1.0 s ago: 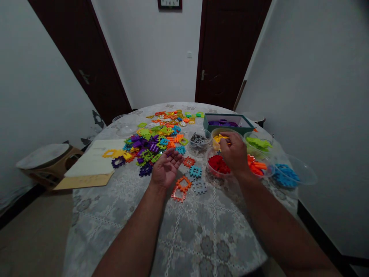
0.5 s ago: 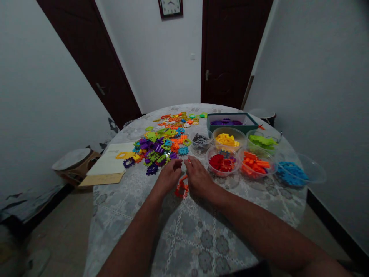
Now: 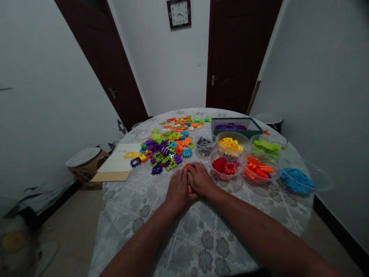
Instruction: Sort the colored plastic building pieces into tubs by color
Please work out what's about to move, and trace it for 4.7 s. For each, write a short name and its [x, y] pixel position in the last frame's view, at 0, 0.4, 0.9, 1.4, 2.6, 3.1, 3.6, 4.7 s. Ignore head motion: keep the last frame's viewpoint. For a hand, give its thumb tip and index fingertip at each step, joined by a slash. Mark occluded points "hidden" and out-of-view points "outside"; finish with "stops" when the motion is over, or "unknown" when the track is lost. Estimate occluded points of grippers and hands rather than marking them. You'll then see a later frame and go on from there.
orange square frame piece: [191, 190] [187, 183] hidden hidden hidden [142, 199] stops
red-orange square piece: hidden hidden hidden hidden hidden [175, 178] [174, 179] [184, 168]
gray grid piece: [199, 183] [199, 183] [199, 183] [199, 183] [199, 183] [199, 183] [197, 181] [196, 168]
left hand: [198, 195]/[189, 171] [189, 180]/[189, 166] [191, 181]/[193, 169] [195, 178]/[195, 164] [173, 163]/[174, 160] [169, 162]/[170, 160] [170, 163]/[171, 160] [180, 162]/[181, 162]
right hand: [189, 173]/[187, 171] [190, 171]/[186, 170] [193, 168]/[188, 168] [195, 167]/[191, 166] [175, 155]/[172, 152] [190, 184]/[188, 172] [193, 181]/[194, 179] [192, 168]/[195, 165]

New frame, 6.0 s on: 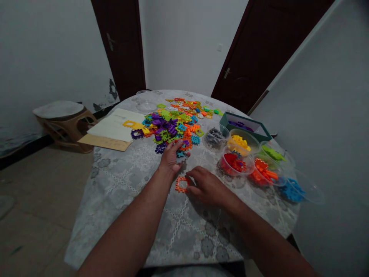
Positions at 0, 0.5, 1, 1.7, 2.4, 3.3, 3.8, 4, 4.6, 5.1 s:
orange square frame piece: [183, 185] [192, 179] [242, 156] [228, 149] [234, 157] [235, 163] [236, 163] [236, 164] [276, 151] [267, 165]
red-orange square piece: [185, 145] [189, 145] [196, 150] [197, 152] stops
light blue grid piece: [181, 155] [187, 153] [194, 157] [200, 161] stops
left hand: [184, 140]/[180, 141] [188, 142]/[184, 141] [195, 145]/[191, 145] [201, 154]/[199, 150] [202, 156]/[199, 150] [203, 157]/[200, 151] [204, 157]/[200, 151] [204, 157]/[201, 152] [203, 157]/[200, 151] [199, 157]/[199, 149]
right hand: [189, 187]/[185, 179] [197, 178]/[189, 173] [251, 149]/[247, 143] [238, 152]/[233, 148] [241, 154]/[237, 152] [240, 163]/[234, 160] [242, 163]/[237, 162] [241, 164]/[236, 163] [280, 153]/[280, 149] [281, 163]/[279, 157]

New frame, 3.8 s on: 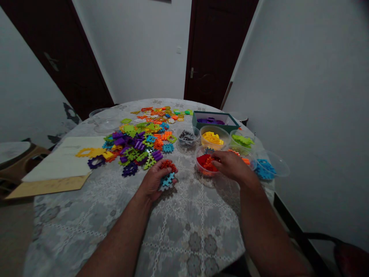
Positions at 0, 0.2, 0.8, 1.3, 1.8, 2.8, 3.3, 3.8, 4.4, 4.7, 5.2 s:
orange square frame piece: [210, 163] [211, 164] [240, 141] [239, 155] hidden hidden hidden hidden hidden hidden hidden
light blue grid piece: [168, 180] [168, 181] [169, 179] [167, 178] [167, 182] [167, 175] [173, 168] [266, 151] [269, 170] hidden hidden
solid gray square piece: [166, 186] [166, 187] [166, 185] [164, 185] [167, 188] [166, 185] [167, 186] [165, 183] [165, 179] [162, 179] [189, 132]
left hand: [174, 169]/[171, 163] [174, 169]/[172, 163] [174, 168]/[171, 162] [170, 170]/[170, 160] [174, 173]/[172, 157] [159, 158]/[171, 158] [163, 157]/[175, 157] [159, 157]/[171, 159] [156, 157]/[169, 160] [152, 158]/[167, 160] [148, 158]/[163, 160]
right hand: [215, 161]/[211, 162] [214, 163]/[210, 163] [244, 143]/[243, 138] [249, 151]/[246, 145] [195, 162]/[190, 156] [185, 167]/[178, 162] [174, 171]/[172, 168] [272, 150]/[268, 147] [189, 190]/[178, 180] [172, 185]/[167, 185] [193, 131]/[192, 130]

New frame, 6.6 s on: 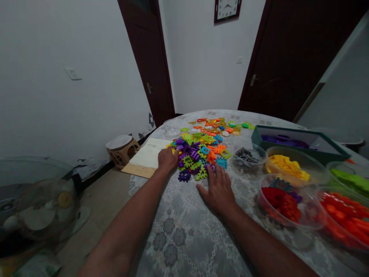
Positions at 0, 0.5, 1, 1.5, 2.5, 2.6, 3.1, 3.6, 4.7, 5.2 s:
handful of mixed-color pieces: [183, 162] [195, 167] [203, 172] [211, 169] [207, 179] [205, 179] [199, 175] [197, 176] [199, 169] [199, 167]
purple double-tube piece: hidden hidden hidden hidden [206, 190] [205, 190] [201, 187] hidden hidden [206, 218]
left hand: [177, 150]/[171, 149] [189, 152]/[184, 152] unknown
right hand: [200, 184]/[209, 167] [200, 183]/[209, 165] [204, 182]/[209, 165] [214, 180]/[211, 165] [211, 175]/[207, 173] [210, 175]/[208, 171] [204, 172]/[200, 166] [199, 156]/[196, 148] [189, 211]/[181, 196] unknown

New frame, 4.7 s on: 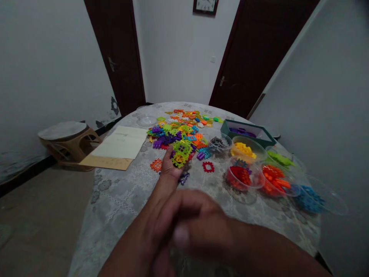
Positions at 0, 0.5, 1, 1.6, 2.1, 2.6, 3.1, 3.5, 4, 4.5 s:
handful of mixed-color pieces: [181, 154] [180, 152] [181, 153] [182, 155] [180, 154] [179, 153] [186, 153] [191, 157] [192, 160] [193, 161]
lime green square piece: [179, 159] [178, 157] [178, 158] [181, 161] [181, 161] [199, 159] [280, 148] hidden hidden hidden
lime green square piece: [182, 148] [182, 147] [182, 148] [188, 147] [187, 147] [181, 148] [192, 146] [196, 151] [195, 152] [273, 149]
left hand: [172, 143]/[176, 142] [171, 143]/[175, 141] [173, 143]/[177, 141] [176, 145]/[181, 141] [174, 145]/[180, 141] [172, 145]/[176, 142] [179, 144]/[181, 142] [184, 146]/[188, 144] [188, 148]/[192, 145] [187, 147]/[189, 146]

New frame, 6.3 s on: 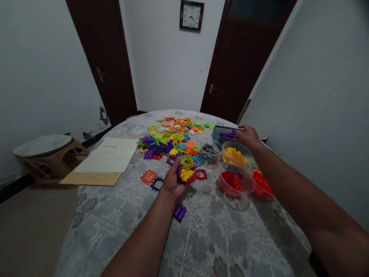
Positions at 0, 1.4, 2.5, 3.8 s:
lime green square piece: [187, 162] [193, 163] [273, 158] hidden
left hand: [181, 158]/[186, 158] [188, 161]/[188, 156] [186, 162]/[187, 156] [191, 163]/[192, 160]
right hand: [232, 132]/[233, 129] [198, 163]/[195, 160] [282, 156]/[277, 154] [250, 150]/[249, 147]

